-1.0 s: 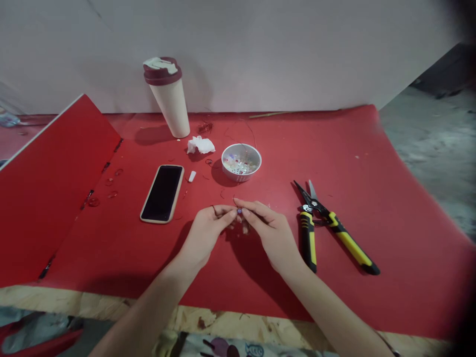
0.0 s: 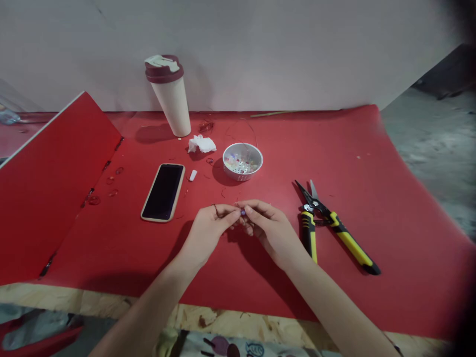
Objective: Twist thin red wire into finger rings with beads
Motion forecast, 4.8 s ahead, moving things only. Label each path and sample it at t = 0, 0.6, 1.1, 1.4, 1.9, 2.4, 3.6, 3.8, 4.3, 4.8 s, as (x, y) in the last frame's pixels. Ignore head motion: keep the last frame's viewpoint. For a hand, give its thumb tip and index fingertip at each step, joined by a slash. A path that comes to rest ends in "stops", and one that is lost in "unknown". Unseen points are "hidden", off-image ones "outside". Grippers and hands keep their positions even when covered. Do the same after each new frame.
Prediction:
left hand: (242, 211)/(249, 217) (243, 213)/(245, 222) (243, 211)/(239, 225) (242, 210)/(240, 221) (239, 208)/(238, 216) (238, 212)/(249, 209) (242, 212)/(238, 218) (241, 211)/(241, 216) stops
right hand: (244, 208)/(239, 207) (241, 212)/(241, 209) (240, 211)/(240, 218) (248, 205)/(242, 215) (245, 208)/(247, 213) (254, 204)/(261, 216) (247, 216)/(244, 213) (250, 214)/(243, 213) (254, 218)/(244, 216) (251, 219)/(241, 219)

